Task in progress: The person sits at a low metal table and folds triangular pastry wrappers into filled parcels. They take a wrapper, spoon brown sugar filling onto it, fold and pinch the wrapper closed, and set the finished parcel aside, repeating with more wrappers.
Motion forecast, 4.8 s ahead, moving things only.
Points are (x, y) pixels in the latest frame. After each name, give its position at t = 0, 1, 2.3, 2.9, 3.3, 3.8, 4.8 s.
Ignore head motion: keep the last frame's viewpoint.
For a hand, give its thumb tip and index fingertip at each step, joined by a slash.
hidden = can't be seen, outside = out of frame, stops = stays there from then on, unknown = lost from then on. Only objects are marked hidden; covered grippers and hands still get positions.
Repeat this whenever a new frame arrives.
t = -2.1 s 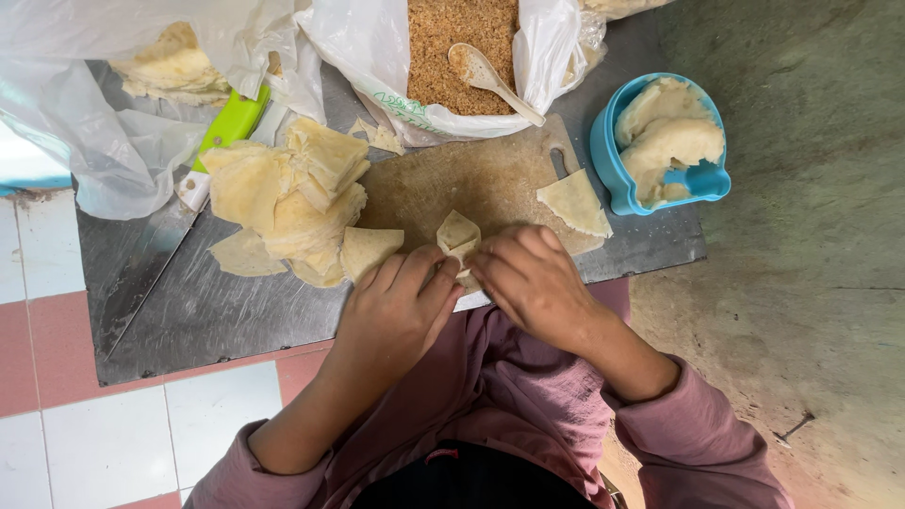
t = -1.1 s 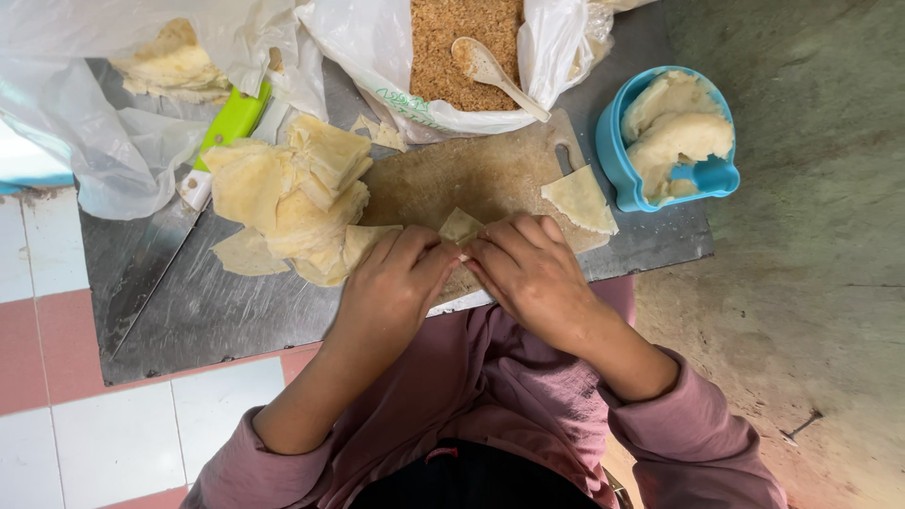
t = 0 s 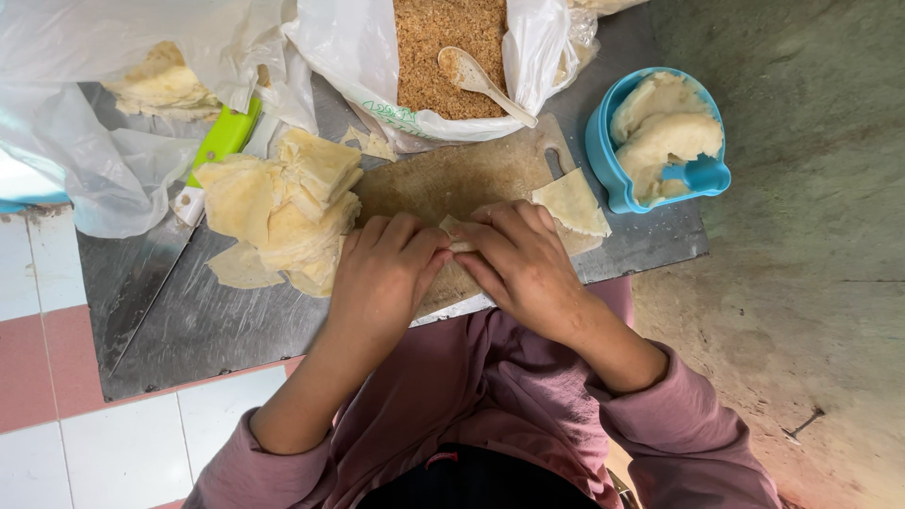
triangular pastry wrapper: hidden hidden (424, 246) (445, 218) (441, 251) (446, 248) (378, 261)
left hand: (448, 257)/(442, 243) (432, 266)/(439, 219) (387, 236)/(409, 216) (449, 271)/(426, 226) (412, 258)/(427, 235) (430, 267)/(439, 246) (381, 275)/(365, 253)

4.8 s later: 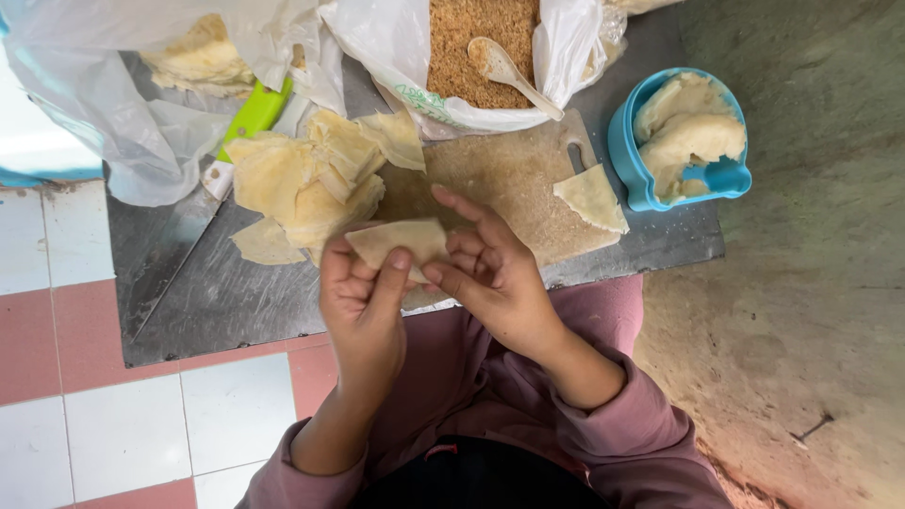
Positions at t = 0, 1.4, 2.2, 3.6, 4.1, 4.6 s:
triangular pastry wrapper: (400, 245) (481, 248) (485, 256) (473, 236) (472, 235) (463, 235)
white plastic spoon: (511, 75) (511, 75) (511, 75) (512, 68) (524, 72) (516, 234)
left hand: (400, 260)/(385, 237) (459, 240)/(447, 238) (460, 248)/(449, 216) (442, 244)/(435, 241) (436, 245)/(433, 237) (433, 246)/(431, 233)
right hand: (443, 260)/(454, 183) (664, 220)/(672, 193) (532, 265)/(486, 222) (548, 67)/(543, 67) (578, 71)/(567, 72) (568, 233)/(560, 229)

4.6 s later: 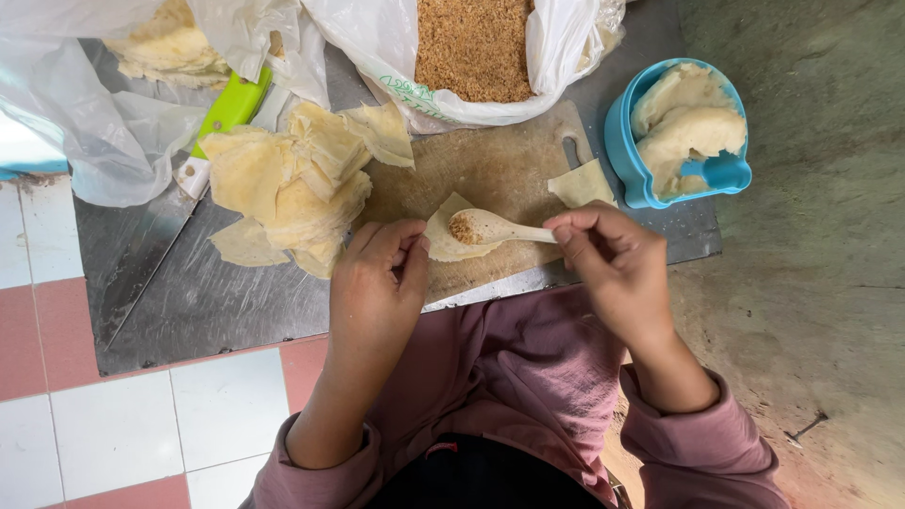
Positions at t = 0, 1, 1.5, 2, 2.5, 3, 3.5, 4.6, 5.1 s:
white plastic spoon: (509, 230) (505, 28) stops
left hand: (423, 243)/(421, 230) (446, 244)/(440, 230) (449, 256)/(447, 240) (448, 252)/(441, 231) (452, 253)/(449, 224) (450, 265)/(454, 241) (440, 263)/(449, 243) (445, 234)/(437, 228) (444, 242)/(437, 230)
right hand: (562, 229)/(553, 224) (530, 80)/(535, 32) (496, 243)/(505, 236) (486, 229)/(485, 199) (471, 244)/(479, 217) (486, 272)/(473, 247) (470, 246)/(482, 234) (467, 237)/(471, 225) (463, 246)/(466, 225)

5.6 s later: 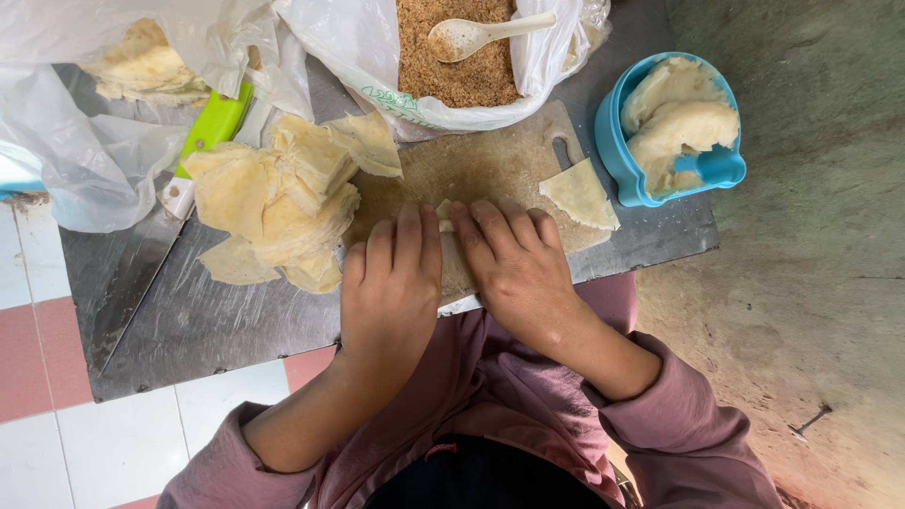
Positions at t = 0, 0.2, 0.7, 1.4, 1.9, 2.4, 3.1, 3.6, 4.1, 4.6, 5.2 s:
triangular pastry wrapper: (369, 144) (369, 144) (369, 144) (369, 144) (369, 144) (361, 144) (455, 246) (491, 269) (540, 254) (494, 254) (464, 259)
left hand: (425, 258)/(422, 208) (420, 256)/(422, 200) (434, 246)/(437, 213) (416, 253)/(426, 193) (370, 149)/(363, 141) (339, 168)/(326, 127) (418, 250)/(399, 220) (453, 267)/(436, 250) (526, 247)/(515, 226) (452, 243)/(439, 201) (437, 257)/(419, 212)
right hand: (472, 249)/(457, 203) (466, 239)/(457, 198) (457, 243)/(450, 221) (467, 248)/(454, 210) (568, 78)/(583, 72) unknown

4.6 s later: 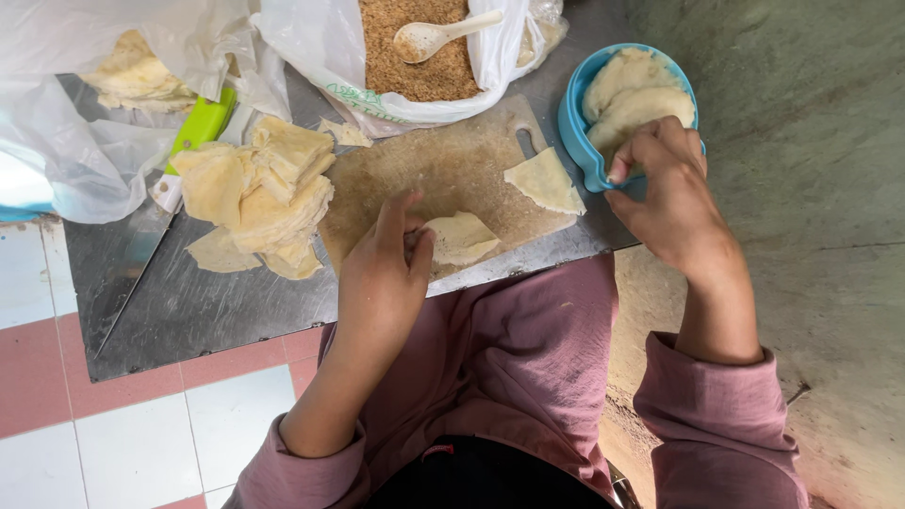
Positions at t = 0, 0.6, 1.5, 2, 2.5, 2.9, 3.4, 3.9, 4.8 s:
triangular pastry wrapper: (460, 238) (430, 244) (436, 241) (438, 240) (436, 240) (433, 243) (429, 245) (429, 245) (438, 243)
white plastic spoon: (445, 33) (445, 33) (448, 38) (457, 57) (462, 54) (484, 71) (477, 250) (482, 251) (444, 44)
left hand: (430, 236)/(415, 195) (416, 249)/(397, 206) (422, 254)/(407, 251) (424, 254)/(419, 251) (420, 256)/(417, 247) (413, 260)/(411, 242) (408, 258)/(404, 237) (415, 258)/(409, 227) (428, 267)/(425, 252)
right hand: (613, 197)/(614, 174) (491, 245)/(450, 203) (498, 29)/(492, 10) (504, 51)/(501, 48) (487, 41)/(483, 36) (523, 64)/(517, 61) (507, 264)/(504, 253) (516, 261)/(511, 257) (483, 269)/(474, 255)

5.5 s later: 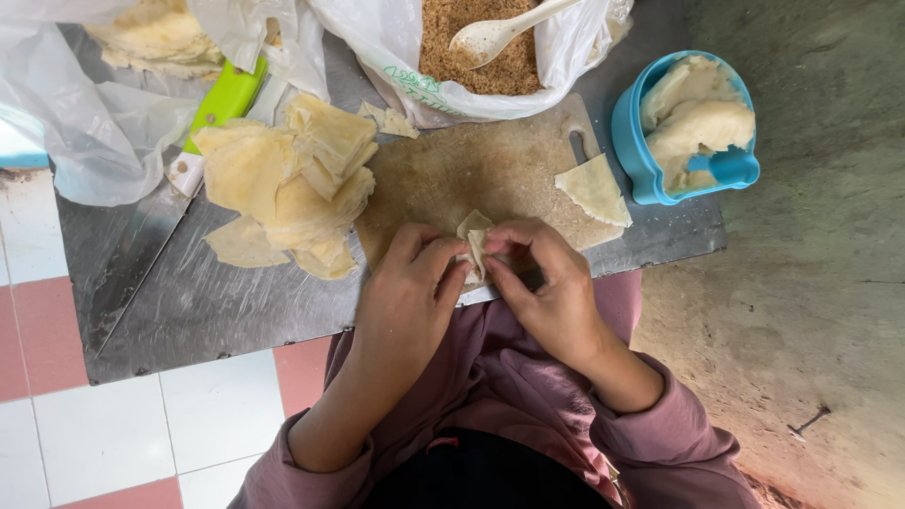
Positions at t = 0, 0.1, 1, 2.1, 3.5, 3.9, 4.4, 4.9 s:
left hand: (466, 266)/(461, 246) (466, 266)/(461, 241) (464, 273)/(475, 251) (467, 272)/(461, 257) (458, 248)/(458, 234) (463, 253)/(462, 241) (458, 237)/(453, 227) (464, 245)/(469, 204)
right hand: (488, 265)/(496, 236) (487, 269)/(499, 237) (498, 273)/(496, 255) (480, 272)/(480, 253) (475, 257)/(482, 237) (476, 252)/(486, 231) (471, 245)/(484, 218) (476, 248)/(488, 217)

